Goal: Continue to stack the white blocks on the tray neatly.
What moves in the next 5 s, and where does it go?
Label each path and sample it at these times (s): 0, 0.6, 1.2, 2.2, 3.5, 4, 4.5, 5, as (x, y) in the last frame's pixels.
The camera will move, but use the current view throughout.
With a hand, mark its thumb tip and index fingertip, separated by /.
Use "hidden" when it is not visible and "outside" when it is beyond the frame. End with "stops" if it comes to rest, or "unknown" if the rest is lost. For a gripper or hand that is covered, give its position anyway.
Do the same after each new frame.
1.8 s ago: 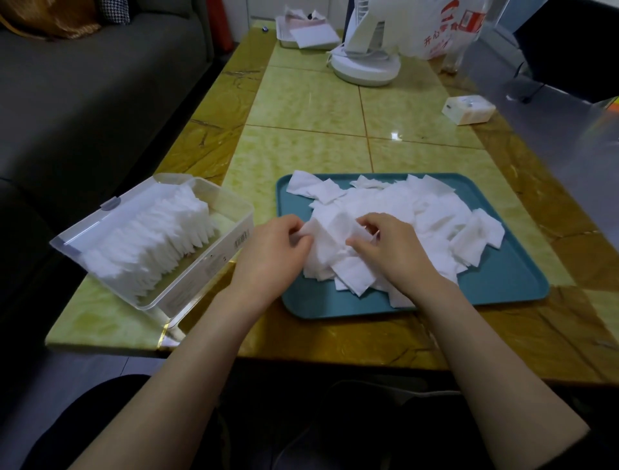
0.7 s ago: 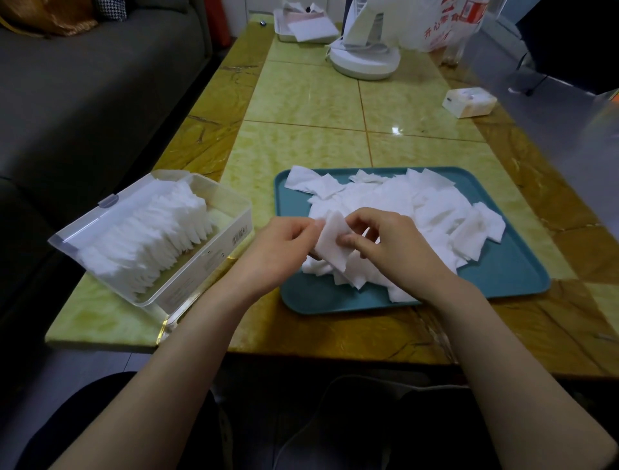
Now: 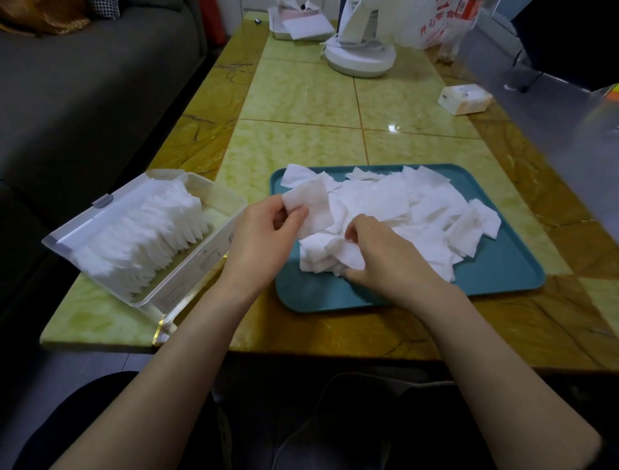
stack of white cotton pads: (309, 204) (304, 210) (322, 212) (316, 216) (320, 237) (323, 222) (291, 208) (311, 208)
left hand: (301, 204)/(304, 213) (298, 208)/(302, 218) (307, 216)/(325, 221) (320, 217)/(319, 219) (318, 236)/(323, 232) (329, 220)/(329, 216) (290, 205)/(290, 204) (305, 210)/(300, 217)
right hand: (335, 269)/(347, 235) (341, 268)/(345, 257) (332, 214)/(323, 218) (329, 226)/(335, 220) (328, 223)/(329, 225) (354, 194)/(337, 187) (328, 231)/(321, 220) (332, 202)/(327, 205)

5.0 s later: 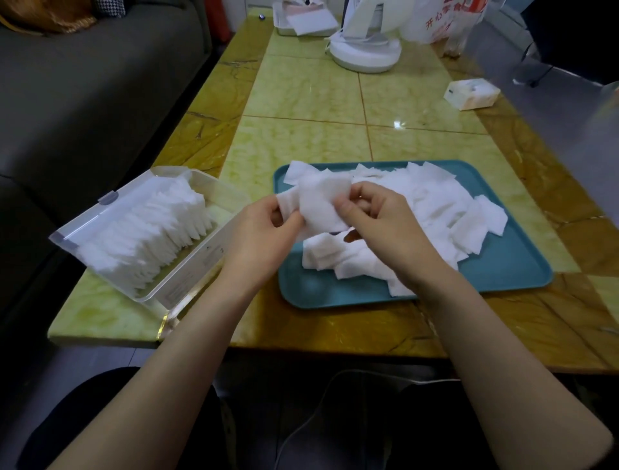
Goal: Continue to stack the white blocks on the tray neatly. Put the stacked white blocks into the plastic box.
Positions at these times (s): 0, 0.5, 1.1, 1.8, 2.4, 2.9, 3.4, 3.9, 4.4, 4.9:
stack of white cotton pads: (314, 204) (319, 209) (314, 213) (306, 212) (324, 211) (311, 222) (242, 165) (201, 191) (191, 178) hidden
left hand: (308, 206)/(303, 214) (312, 200)/(321, 209) (319, 210)/(318, 209) (310, 206)/(310, 207) (318, 197)/(325, 215) (293, 229)/(299, 223) (200, 202)/(199, 169) (193, 197)/(193, 191) (196, 198)/(199, 188) (195, 188)/(191, 167)
right hand: (335, 198)/(330, 202) (331, 204)/(325, 210) (361, 208)/(362, 179) (363, 183)/(349, 188) (337, 202)/(339, 210) (317, 231)/(311, 197) (255, 163)/(260, 163) (209, 187)/(228, 186) (189, 178)/(198, 170) (206, 193)/(192, 181)

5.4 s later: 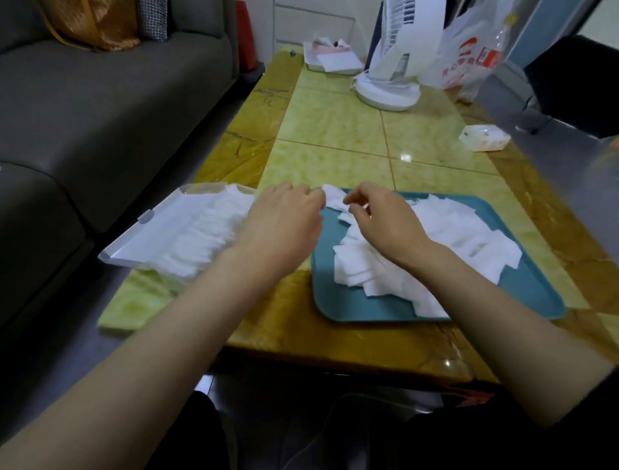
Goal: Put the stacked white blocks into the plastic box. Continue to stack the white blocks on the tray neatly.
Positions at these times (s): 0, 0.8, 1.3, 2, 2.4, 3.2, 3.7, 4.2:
stack of white cotton pads: hidden (352, 235) (325, 208) (363, 234) (349, 224) (337, 221) (334, 227) (357, 231)
left hand: (319, 205)/(320, 195) (352, 244)/(345, 242) (316, 215)/(322, 208) (353, 232)/(367, 240) (348, 218)/(346, 228) (333, 210)/(323, 226) (330, 218)/(327, 233) (366, 230)/(371, 231)
right hand: (352, 201)/(345, 198) (348, 244)/(362, 220) (367, 258)/(356, 255) (368, 229)/(362, 229) (381, 238)/(392, 213) (399, 208)/(395, 222) (405, 206)/(384, 210) (396, 224)/(383, 231)

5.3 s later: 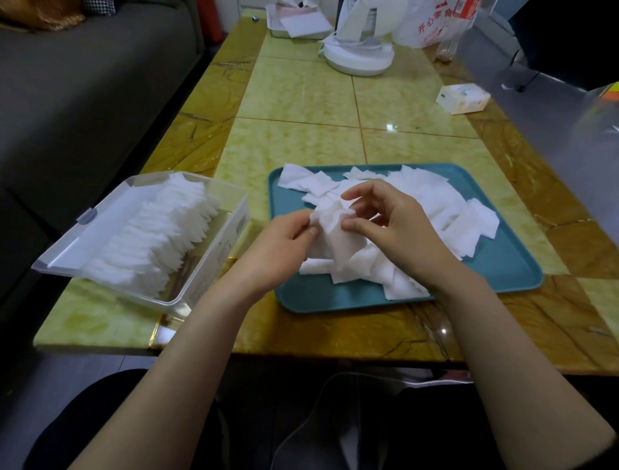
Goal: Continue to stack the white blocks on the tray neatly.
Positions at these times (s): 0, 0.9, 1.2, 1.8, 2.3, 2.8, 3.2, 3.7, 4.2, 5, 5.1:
stack of white cotton pads: (334, 233) (337, 228) (321, 219) (294, 207) (296, 213) (292, 213) (326, 233) (328, 236) (327, 227) (289, 210) (292, 211)
left hand: (313, 225)/(333, 231) (328, 203)/(338, 229) (324, 217)/(317, 219) (290, 205)/(285, 209) (293, 210)/(293, 208) (285, 207)/(281, 211) (327, 224)/(323, 233) (320, 232)/(314, 248) (332, 227)/(314, 232) (291, 209)/(282, 210) (294, 211)/(285, 211)
right hand: (339, 221)/(341, 197) (342, 206)/(349, 205) (347, 203)/(357, 188) (330, 278)/(331, 234) (361, 222)/(348, 219) (367, 190)/(371, 185) (335, 220)/(333, 220) (334, 224)/(332, 222) (348, 203)/(344, 199) (314, 279)/(315, 238) (315, 279)/(320, 240)

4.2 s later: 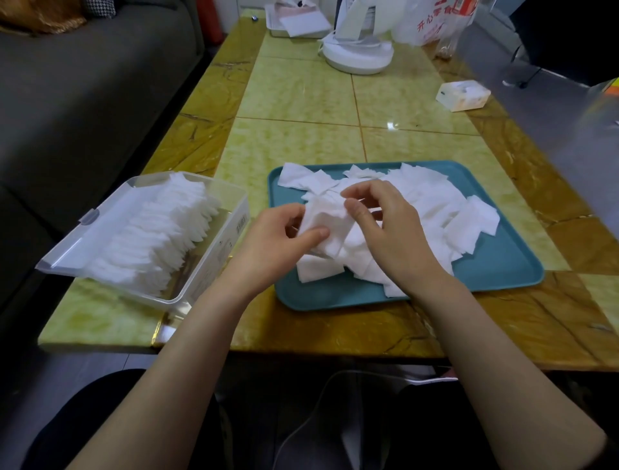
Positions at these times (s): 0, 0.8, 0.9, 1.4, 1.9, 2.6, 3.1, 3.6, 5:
stack of white cotton pads: (326, 225) (288, 208) (291, 210) (292, 216) (324, 223) (326, 227) (330, 223) (313, 216) (344, 225)
left hand: (331, 225)/(313, 230) (290, 208)/(282, 208) (293, 209)/(285, 210) (293, 215)/(291, 211) (328, 214)/(323, 226) (322, 229)/(321, 230) (326, 222)/(325, 222) (310, 215)/(310, 212) (359, 225)/(350, 225)
right hand: (347, 201)/(343, 197) (314, 277)/(315, 236) (316, 277)/(319, 238) (344, 210)/(355, 231) (334, 217)/(332, 226) (377, 233)/(388, 206) (446, 200)/(446, 206) (368, 220)/(363, 216) (354, 226)/(356, 232)

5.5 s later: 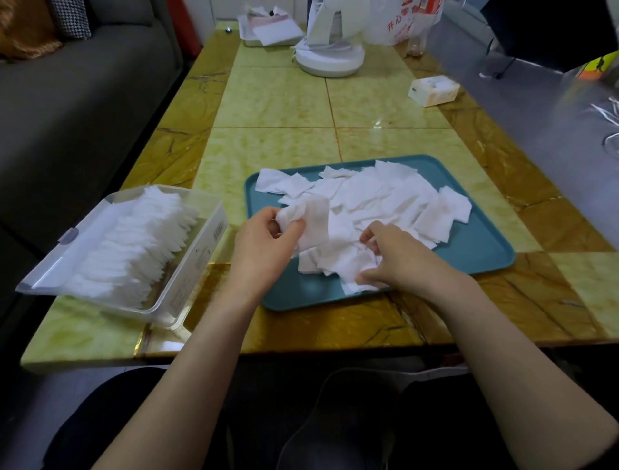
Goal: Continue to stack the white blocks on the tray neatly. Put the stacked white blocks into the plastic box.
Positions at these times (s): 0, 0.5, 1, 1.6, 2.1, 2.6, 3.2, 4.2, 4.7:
stack of white cotton pads: (305, 220) (299, 220) (285, 220) (278, 217) (300, 218) (305, 216) (301, 219) (246, 161) (182, 167)
left hand: (301, 215)/(298, 218) (296, 214)/(294, 218) (281, 214)/(277, 219) (274, 212)/(270, 217) (291, 214)/(292, 222) (290, 212)/(297, 214) (299, 221)/(296, 218) (171, 183)/(170, 163) (179, 198)/(180, 194)
right hand: (353, 278)/(358, 240) (345, 255)/(351, 253) (325, 209)/(328, 199) (320, 225)/(324, 221) (310, 211)/(308, 209) (319, 198)/(314, 208) (309, 206)/(313, 195) (237, 159)/(250, 161) (174, 167)/(188, 169)

